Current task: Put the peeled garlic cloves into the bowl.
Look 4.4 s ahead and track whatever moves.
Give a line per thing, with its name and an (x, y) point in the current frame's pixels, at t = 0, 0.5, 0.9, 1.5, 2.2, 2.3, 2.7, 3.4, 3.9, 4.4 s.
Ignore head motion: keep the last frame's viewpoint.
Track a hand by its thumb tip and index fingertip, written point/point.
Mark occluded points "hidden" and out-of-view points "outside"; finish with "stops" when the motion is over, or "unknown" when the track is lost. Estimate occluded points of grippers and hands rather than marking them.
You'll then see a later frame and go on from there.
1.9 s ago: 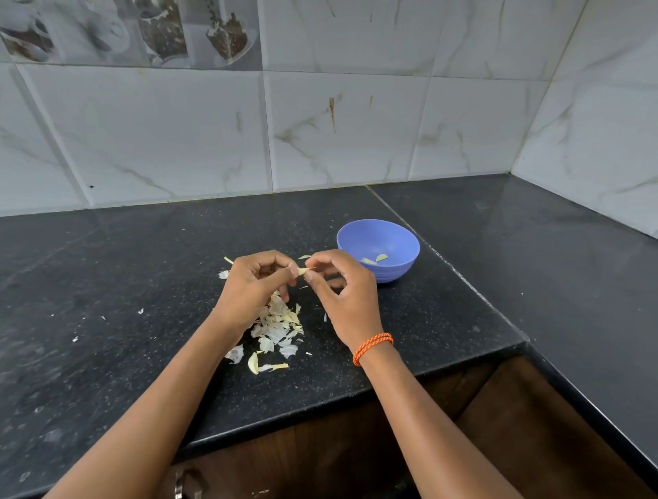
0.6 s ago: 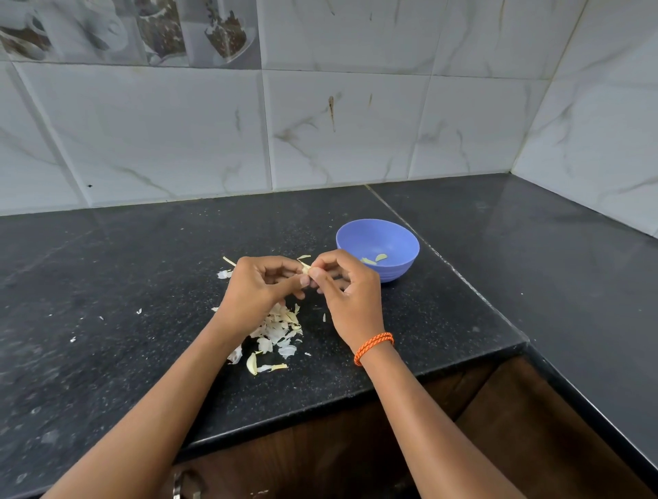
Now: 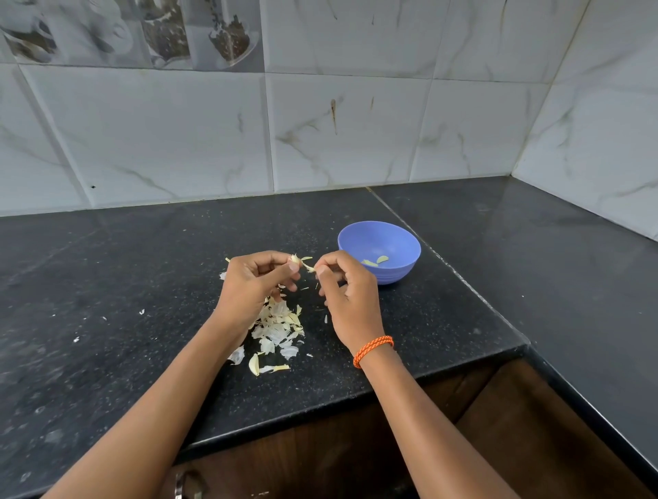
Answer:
small garlic clove: (295, 261) (298, 264) (308, 275) (312, 274) (309, 275) (308, 276) (309, 279) (303, 279) (309, 279) (310, 275)
left hand: (294, 263)/(298, 265) (296, 270)/(294, 273) (302, 277)/(302, 280) (308, 283)/(306, 276) (306, 280)/(305, 281) (304, 282)/(304, 282) (307, 279)/(306, 287) (306, 283)/(299, 291) (295, 272)/(296, 283) (293, 271)/(294, 281)
right hand: (323, 268)/(317, 273) (312, 280)/(309, 275) (318, 274)/(313, 267) (315, 277)/(320, 271) (316, 278)/(318, 273) (315, 279)/(318, 273) (316, 274)/(320, 272) (311, 280)/(307, 272) (312, 279)/(315, 256) (312, 283)/(310, 265)

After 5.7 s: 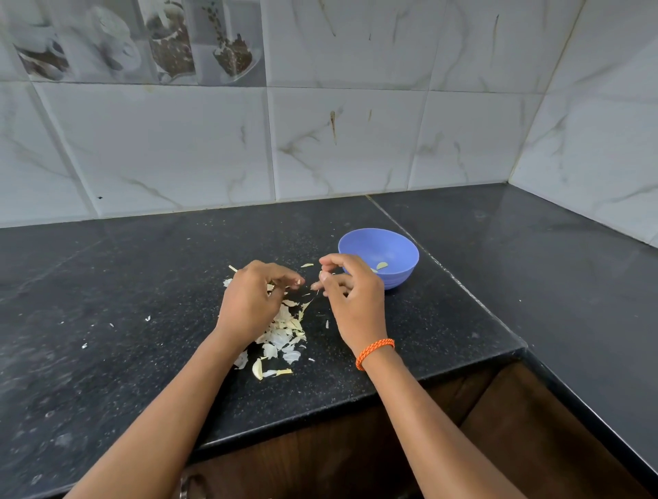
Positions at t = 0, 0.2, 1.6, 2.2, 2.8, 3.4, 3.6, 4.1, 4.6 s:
pale curved garlic clove: (257, 368) (257, 368) (255, 368) (324, 295) (314, 285) (306, 290) (311, 287) (307, 301) (315, 297)
left hand: (283, 287)/(300, 286) (284, 283)/(288, 302) (279, 281)/(286, 283) (316, 312)/(321, 303) (309, 293)/(304, 291) (304, 289)/(303, 294) (305, 287)/(305, 289) (296, 301)/(307, 296) (277, 296)/(294, 308)
right hand: (329, 272)/(325, 264) (348, 247)/(339, 238) (257, 362)/(251, 358) (330, 285)/(324, 289) (328, 282)/(320, 280) (319, 286)/(313, 286) (325, 284)/(318, 284) (311, 299)/(308, 297) (319, 289)/(315, 294)

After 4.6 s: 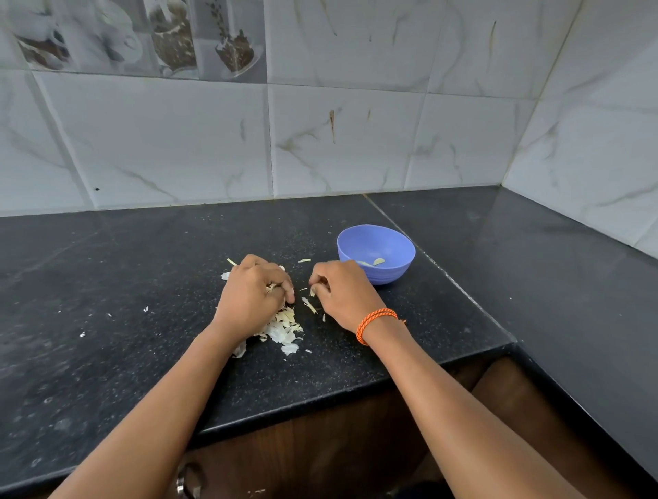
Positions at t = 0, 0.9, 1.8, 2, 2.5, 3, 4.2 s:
pale curved garlic clove: (313, 291) (315, 292) (303, 280) (304, 281) (304, 277) (306, 269) (305, 270)
left hand: (274, 290)/(291, 301) (295, 305)/(303, 301) (303, 282)/(303, 279) (300, 281)/(301, 280) (298, 279)/(301, 275) (300, 277)/(304, 264) (301, 279)/(297, 269)
right hand: (316, 284)/(312, 288) (324, 285)/(319, 288) (313, 278)/(309, 279) (315, 277)/(309, 279) (318, 274)/(309, 274) (320, 276)/(316, 280) (310, 276)/(306, 257)

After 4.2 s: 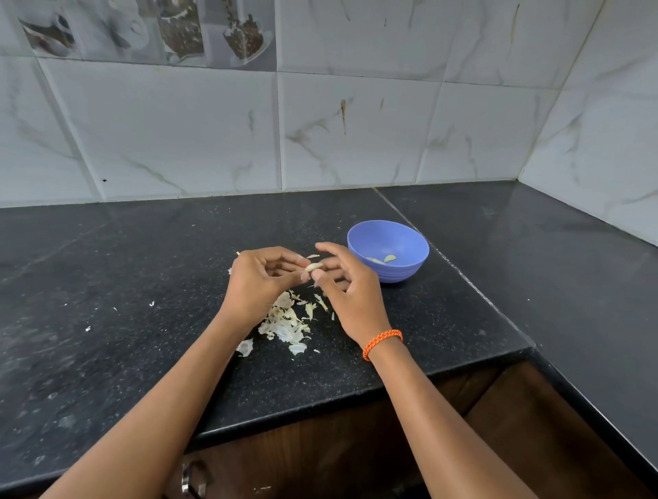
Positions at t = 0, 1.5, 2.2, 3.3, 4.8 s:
pale curved garlic clove: (314, 266) (310, 273) (314, 276) (318, 276) (320, 278)
left hand: (310, 276)/(306, 265) (301, 277)/(309, 274) (309, 278)/(310, 278) (315, 271)/(313, 280) (303, 284)/(319, 270)
right hand: (319, 273)/(315, 253) (320, 267)/(315, 272) (325, 273)/(321, 271) (329, 271)/(320, 262) (325, 280)/(325, 276)

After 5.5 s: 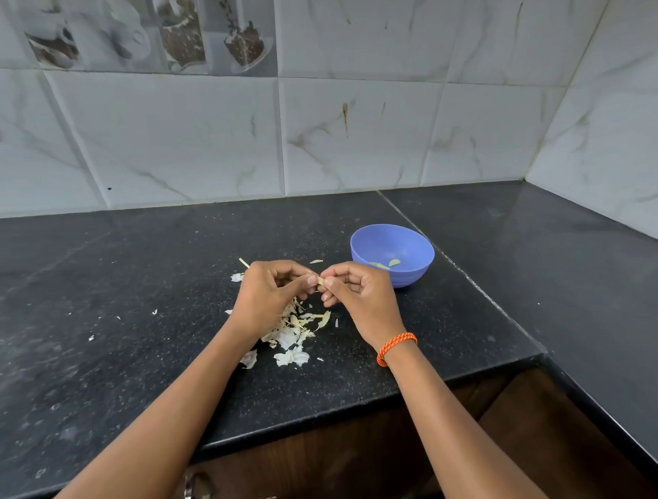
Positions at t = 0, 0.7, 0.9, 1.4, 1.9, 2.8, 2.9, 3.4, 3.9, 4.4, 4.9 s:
right hand: (332, 279)/(325, 275) (328, 277)/(324, 277) (329, 279)/(327, 285) (325, 280)/(328, 285) (346, 268)/(330, 277) (326, 281)/(321, 275) (325, 280)/(323, 275) (322, 282)/(321, 279) (318, 288)/(319, 286) (327, 281)/(322, 259) (337, 278)/(330, 268)

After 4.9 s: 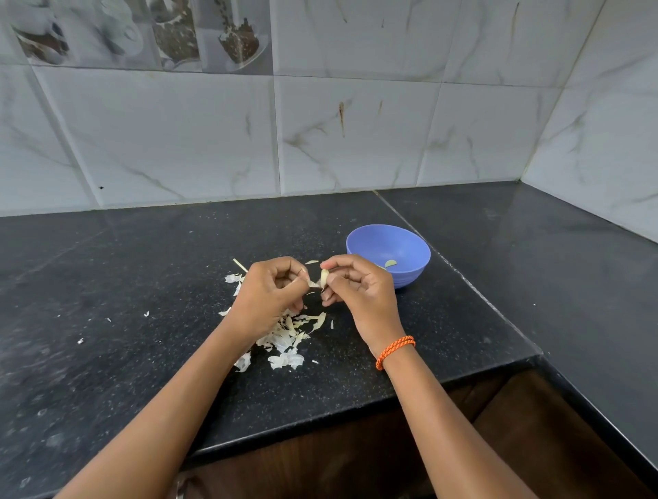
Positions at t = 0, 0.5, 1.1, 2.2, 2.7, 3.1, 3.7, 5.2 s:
left hand: (300, 281)/(304, 288) (312, 289)/(311, 288) (312, 278)/(309, 281) (310, 276)/(307, 281) (310, 277)/(310, 284) (306, 282)/(298, 287) (308, 283)/(314, 283) (312, 279)/(316, 283)
right hand: (333, 280)/(325, 270) (330, 277)/(325, 267) (319, 278)/(320, 278) (328, 278)/(324, 273) (312, 282)/(316, 273) (319, 285)/(318, 279) stops

